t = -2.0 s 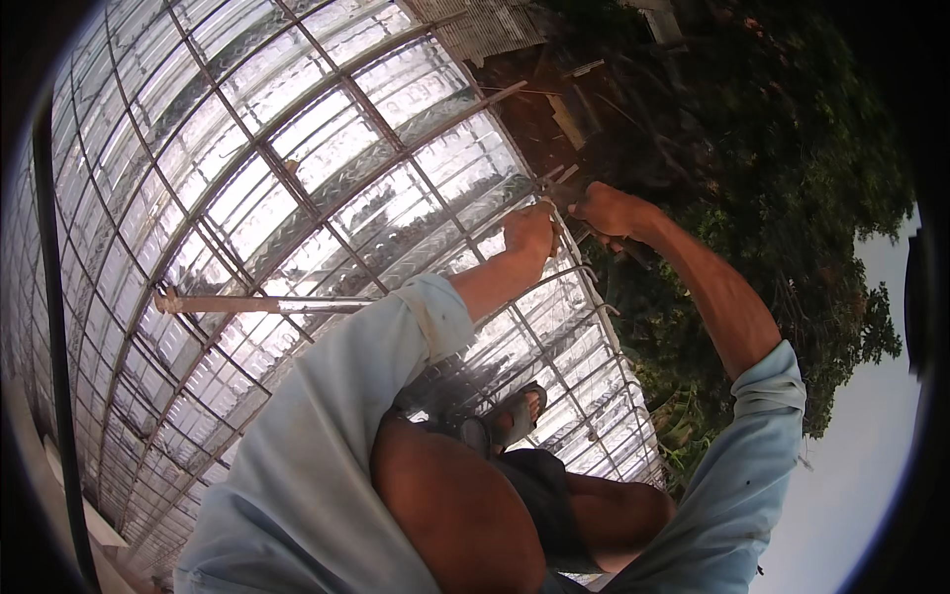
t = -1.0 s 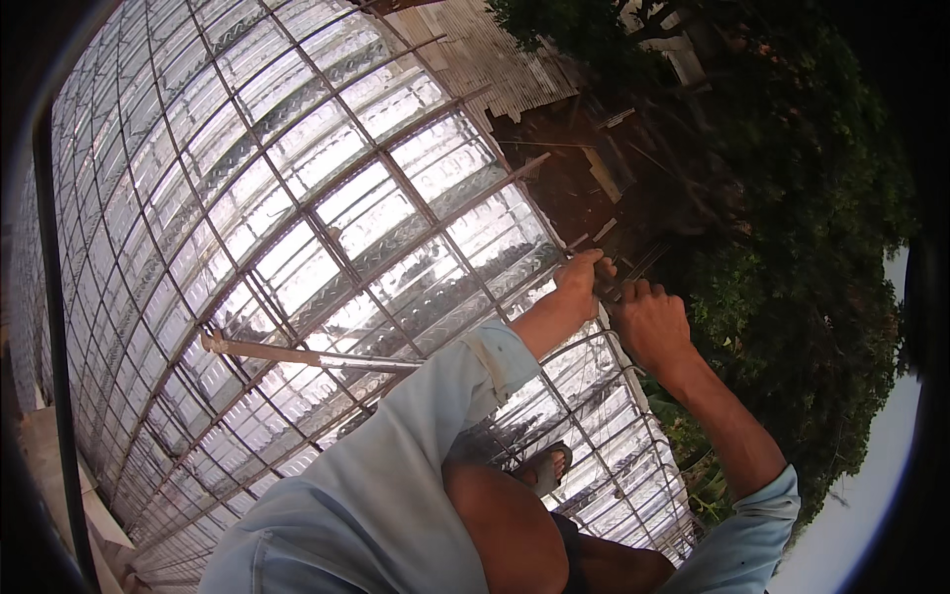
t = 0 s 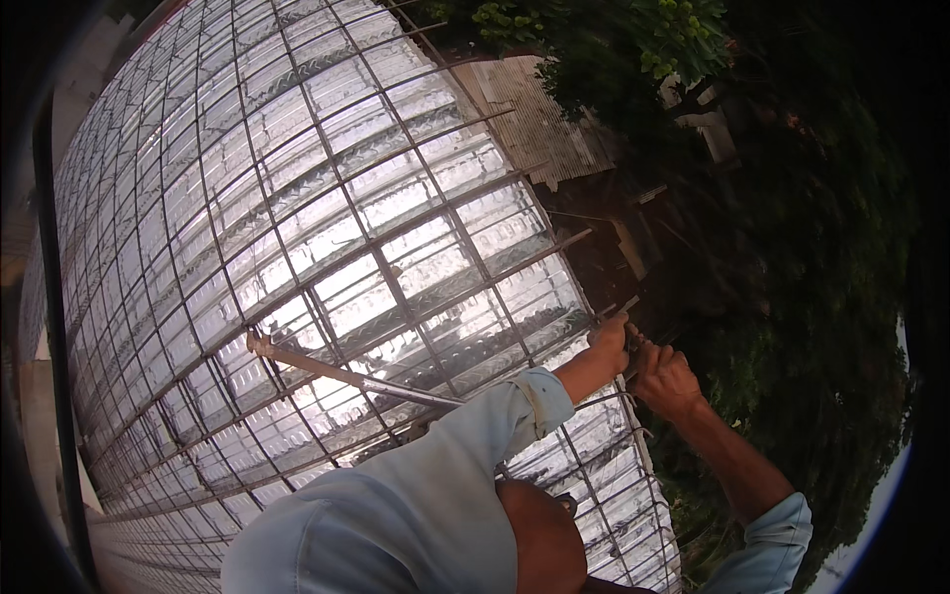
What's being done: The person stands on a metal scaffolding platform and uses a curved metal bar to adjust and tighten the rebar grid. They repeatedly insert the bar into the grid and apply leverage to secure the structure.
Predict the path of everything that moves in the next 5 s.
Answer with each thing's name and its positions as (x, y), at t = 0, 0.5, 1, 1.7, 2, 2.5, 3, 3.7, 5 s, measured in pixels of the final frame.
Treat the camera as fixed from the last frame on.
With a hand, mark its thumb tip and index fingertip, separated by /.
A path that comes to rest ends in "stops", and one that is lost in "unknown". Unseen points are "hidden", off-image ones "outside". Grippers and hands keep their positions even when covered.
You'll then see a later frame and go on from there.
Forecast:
steel tie-wire pincers: (635, 350) (639, 351) (633, 357) (580, 389) (565, 393) (586, 371) (572, 366) (600, 357) (573, 330)
left hand: (620, 310)/(628, 322) (615, 306)/(621, 313) (618, 317)/(626, 327) (576, 346)/(581, 356) (582, 354)/(581, 352) (600, 338)/(610, 334) (587, 332)/(594, 336) (592, 363)/(599, 358) (568, 324)/(569, 304)
right hand: (651, 370)/(654, 351) (642, 338)/(638, 359) (636, 365)/(642, 377) (612, 375)/(601, 418) (666, 363)/(632, 408) (587, 376)/(584, 364) (585, 404)/(582, 391) (582, 374)/(592, 370) (578, 375)/(582, 369)

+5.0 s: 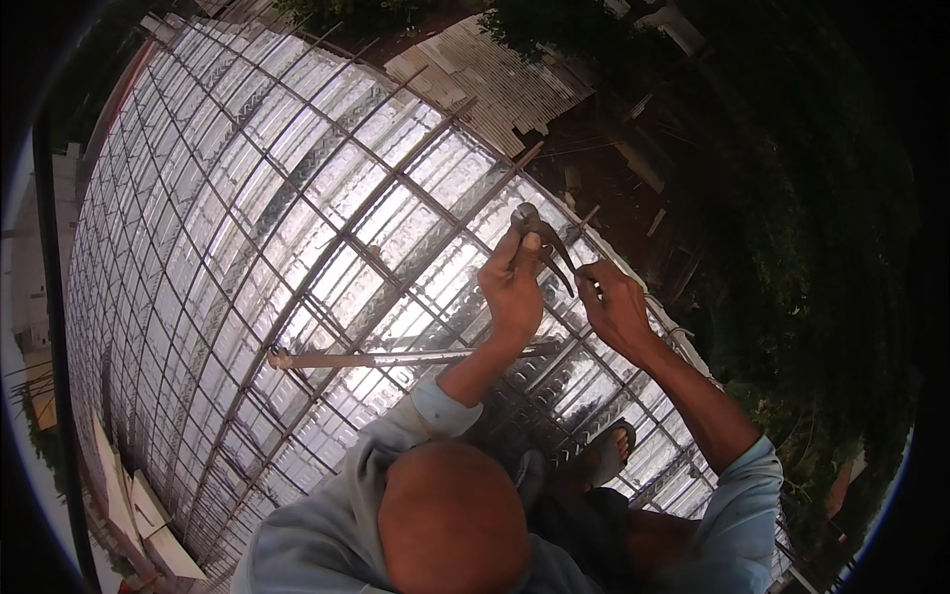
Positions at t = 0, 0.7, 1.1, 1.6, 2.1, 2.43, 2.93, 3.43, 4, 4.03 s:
steel tie-wire pincers: (545, 241) (553, 294) (494, 294) (464, 286) (415, 277) (420, 221) (348, 156) (309, 182) (327, 183) (325, 183)
long metal rebar bending bar: (386, 359) (386, 359) (386, 359) (346, 348) (251, 333) (226, 338) stops
left hand: (534, 235)/(533, 217) (527, 238)/(551, 241) (453, 237)/(481, 233) (420, 227)/(479, 215) (373, 225)/(428, 204) (357, 194)/(394, 174) (283, 142)/(320, 130) (272, 174)/(287, 170) (292, 159)/(299, 165) (293, 156)/(302, 163)
right hand: (576, 287)/(581, 281) (590, 289)/(583, 280) (511, 354)/(501, 338) (509, 325)/(513, 302) (364, 274)/(359, 251) (424, 210)/(444, 209) (333, 165)/(358, 178) (302, 184)/(316, 197) (323, 185)/(317, 200) (322, 183)/(317, 200)

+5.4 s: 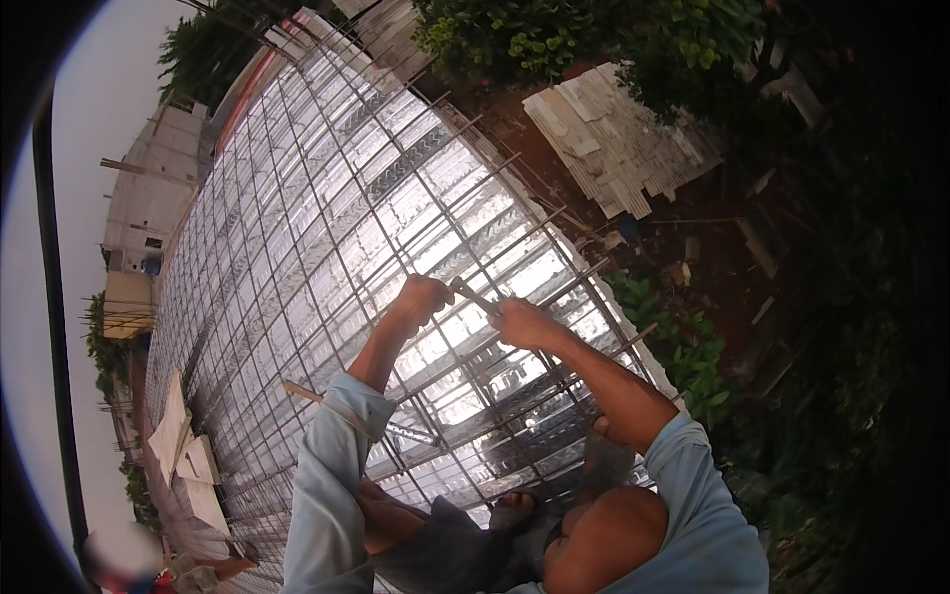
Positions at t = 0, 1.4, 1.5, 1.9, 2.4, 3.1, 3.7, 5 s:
steel tie-wire pincers: (481, 303) (538, 309) (544, 315) (559, 345) (548, 354) (548, 357) (544, 354) (554, 356)
left hand: (449, 294)/(445, 306) (457, 336)/(458, 339) (444, 333)/(446, 336) (454, 336)/(454, 340) (450, 338)/(450, 342) (448, 335)/(447, 340) (447, 336)/(444, 340) (459, 321)/(461, 329)
right hand: (487, 324)/(494, 329) (555, 327)/(562, 325) (558, 332)/(564, 330) (581, 357)/(584, 353) (571, 363)/(573, 356) (567, 365)/(570, 357) (567, 367)/(572, 359) (576, 367)/(579, 358)

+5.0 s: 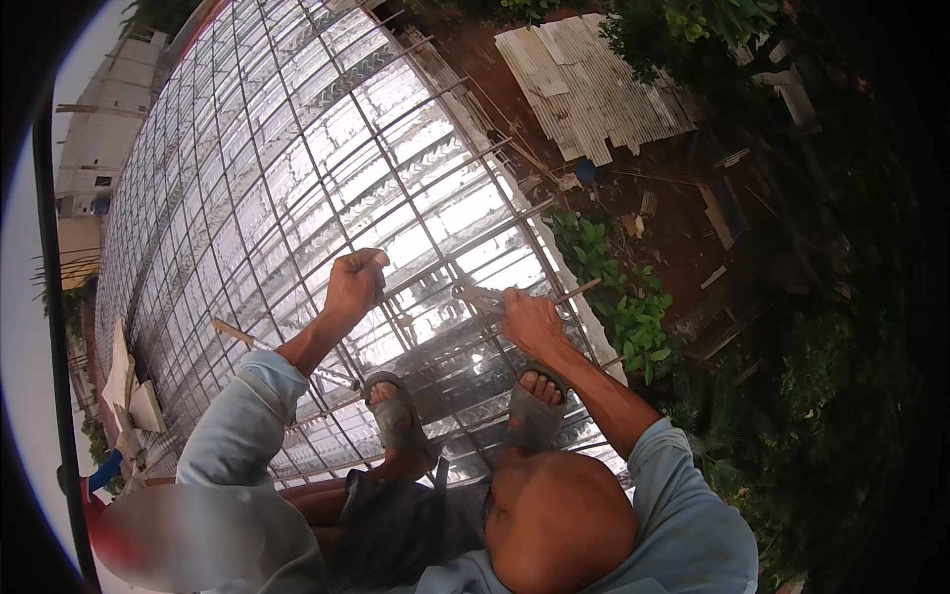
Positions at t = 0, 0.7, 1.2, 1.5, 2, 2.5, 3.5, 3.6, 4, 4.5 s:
steel tie-wire pincers: (487, 300) (475, 301) (518, 265) (593, 174) (547, 147) (547, 157) (546, 189) (588, 211) (564, 177) (629, 176)
left hand: (381, 257)/(384, 265) (359, 232)/(360, 251) (375, 190)/(374, 192) (421, 173)/(417, 173) (430, 190)/(433, 184) (428, 190)/(431, 186) (424, 186)/(426, 186) (424, 186)/(425, 186) (418, 185)/(420, 186) (417, 183)/(417, 183)
right hand: (511, 314)/(514, 304) (498, 317)/(499, 305) (522, 278)/(529, 277) (614, 193)/(619, 188) (558, 148)/(563, 139) (564, 155)/(566, 148) (587, 176)/(585, 174) (609, 199)/(606, 196) (589, 188)/(591, 188) (619, 219)/(618, 218)

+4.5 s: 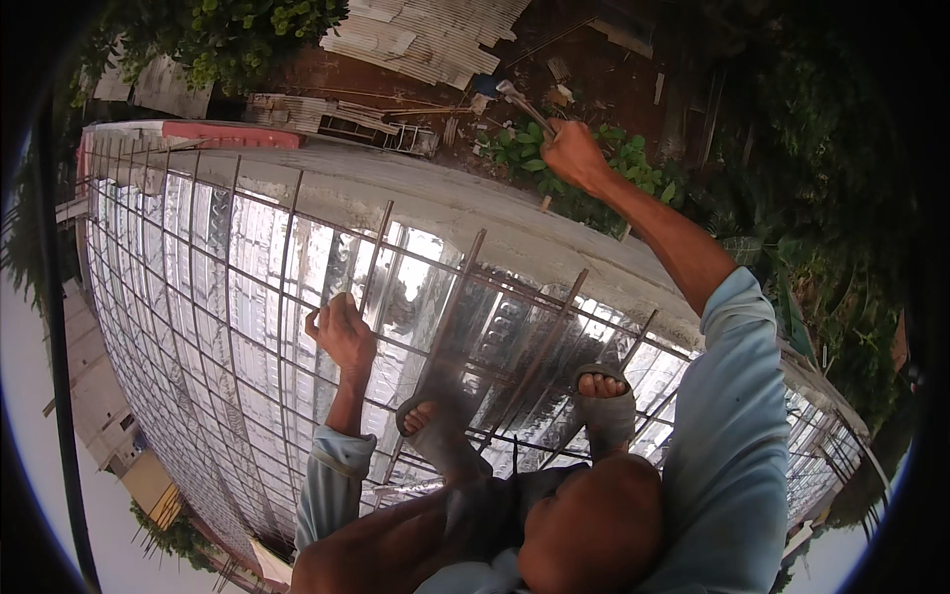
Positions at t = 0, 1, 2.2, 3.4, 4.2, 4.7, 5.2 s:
steel tie-wire pincers: (530, 110) (418, 176) (455, 189) (461, 187) (471, 200) (524, 125) (444, 353)
left hand: (348, 299)/(348, 296) (346, 301)/(347, 298) (350, 300)/(351, 296) (349, 299)/(352, 294) (352, 299)/(354, 296) (344, 298)/(343, 296) (354, 309)/(373, 313)
right hand: (554, 163)/(552, 161) (438, 212)/(446, 206) (477, 168)/(449, 174) (468, 192)/(474, 176) (474, 211)/(509, 217) (526, 139)/(561, 154) (455, 367)/(473, 378)

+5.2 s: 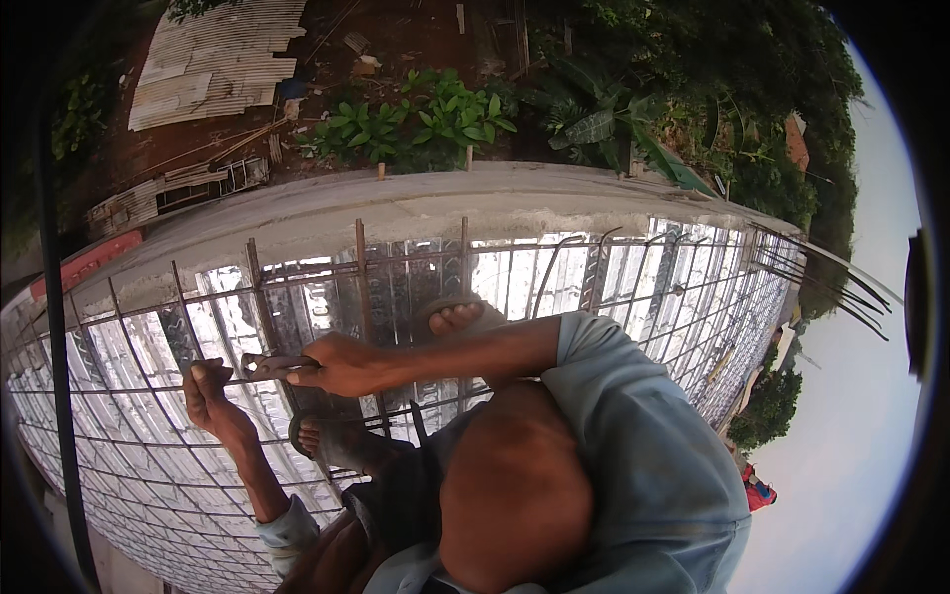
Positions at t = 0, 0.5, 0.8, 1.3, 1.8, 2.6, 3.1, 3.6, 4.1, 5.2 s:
steel tie-wire pincers: (282, 365) (542, 271) hidden hidden hidden hidden hidden hidden hidden hidden
thin tie wire: hidden hidden hidden hidden (241, 372) (226, 327) (234, 272) (215, 290) (213, 289) (194, 284)
left hand: (193, 367)/(213, 362) (192, 381)/(208, 385) (196, 366)/(211, 368) (195, 346)/(214, 341) (204, 362)/(227, 354) (209, 335)/(226, 324) (230, 308)/(229, 296) (218, 314)/(225, 299) (211, 321)/(215, 305) (178, 277)/(186, 271)
right hand: (294, 374)/(324, 374) (533, 292)/(537, 299) (601, 364)/(601, 371) (393, 269)/(399, 253) (247, 367)/(260, 375) (225, 315)/(229, 302) (232, 255)/(237, 248) (208, 274)/(220, 275) (207, 272)/(216, 274) (201, 280)/(215, 274)

